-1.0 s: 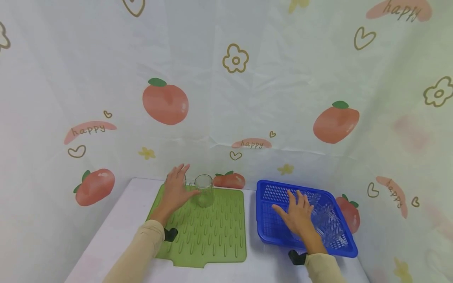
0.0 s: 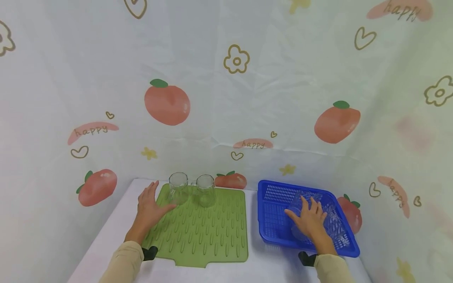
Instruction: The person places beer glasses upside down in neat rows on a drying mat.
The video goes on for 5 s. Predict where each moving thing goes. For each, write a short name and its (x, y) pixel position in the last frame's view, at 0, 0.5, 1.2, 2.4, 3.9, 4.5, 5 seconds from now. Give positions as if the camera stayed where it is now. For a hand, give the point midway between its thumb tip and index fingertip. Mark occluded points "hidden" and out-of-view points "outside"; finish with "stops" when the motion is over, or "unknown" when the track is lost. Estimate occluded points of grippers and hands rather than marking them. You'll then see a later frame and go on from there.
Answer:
clear glass beer mug: (309, 223) (309, 223) (309, 223) (308, 222) (298, 211) (291, 205) (286, 202)
left hand: (163, 193) (159, 205) (163, 218) (165, 221) unknown
right hand: (294, 205) (298, 208) (305, 212) (306, 214) (299, 205) (293, 202) (291, 199)

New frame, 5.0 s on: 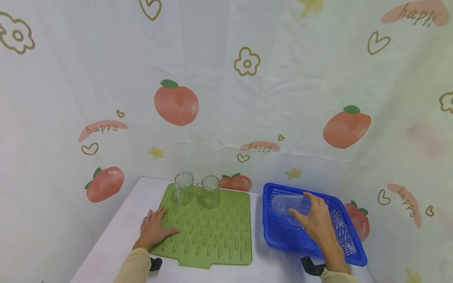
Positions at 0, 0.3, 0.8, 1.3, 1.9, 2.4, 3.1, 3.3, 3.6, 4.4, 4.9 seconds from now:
clear glass beer mug: (292, 206) (287, 204) (277, 203) (269, 203) (259, 205) (249, 206) (237, 206) (235, 205) (233, 205) (227, 208) (222, 207)
right hand: (298, 203) (294, 202) (285, 201) (277, 200) (268, 202) (259, 203) (248, 204) (246, 203) (244, 203) (239, 204) (235, 205)

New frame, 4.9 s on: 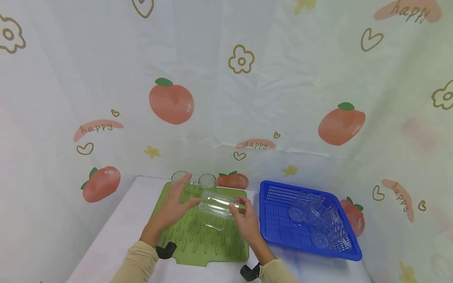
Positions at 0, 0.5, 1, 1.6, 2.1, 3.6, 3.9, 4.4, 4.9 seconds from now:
clear glass beer mug: (219, 205) (216, 204) (215, 204) (220, 208) (223, 205) (232, 195) (234, 193) stops
left hand: (192, 188) (201, 192) (204, 193) (213, 198) (218, 196) (239, 192) (242, 191) stops
right hand: (231, 203) (229, 201) (229, 201) (233, 203) (237, 205) (263, 199) (267, 199) (273, 199) (277, 199)

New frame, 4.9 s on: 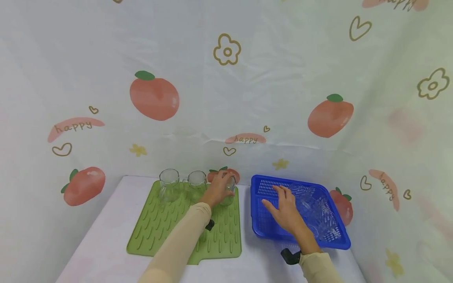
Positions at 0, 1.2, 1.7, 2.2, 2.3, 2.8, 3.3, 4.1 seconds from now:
left hand: (233, 186) (234, 182) (217, 179) (195, 183) (190, 184) (166, 193) (153, 202) (153, 217)
right hand: (267, 194) (276, 192) (277, 191) (280, 190) (280, 189) (281, 187) (284, 187) (287, 191)

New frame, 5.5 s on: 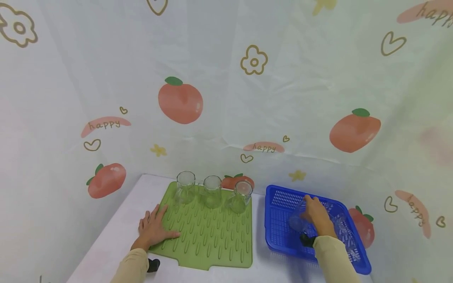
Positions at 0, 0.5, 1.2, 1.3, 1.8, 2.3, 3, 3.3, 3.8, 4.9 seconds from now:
clear glass beer mug: (303, 215) (301, 215) (301, 215) (301, 215) (299, 213) (296, 207) (288, 198) (279, 198) (262, 199) (228, 208)
right hand: (303, 209) (301, 210) (300, 207) (300, 207) (300, 205) (299, 202) (294, 194) (289, 193) (273, 195) (242, 205)

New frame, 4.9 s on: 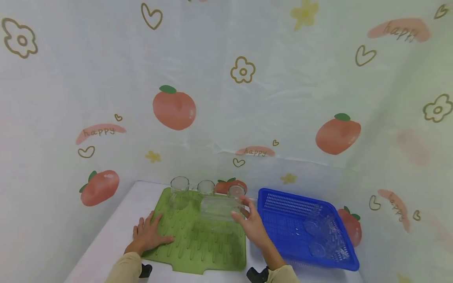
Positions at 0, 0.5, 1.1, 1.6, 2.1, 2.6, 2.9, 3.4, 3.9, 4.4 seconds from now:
clear glass beer mug: (221, 209) (214, 213) (208, 215) (204, 214) (200, 215) (197, 217) (197, 217) (191, 220) (186, 219) (179, 218)
left hand: (165, 228) (153, 218) (154, 205) (171, 200) (184, 206) (189, 211) (190, 212) (186, 212) (182, 209) (179, 209)
right hand: (235, 206) (226, 209) (221, 211) (217, 210) (215, 210) (212, 212) (211, 213) (215, 212) (218, 212) (222, 214)

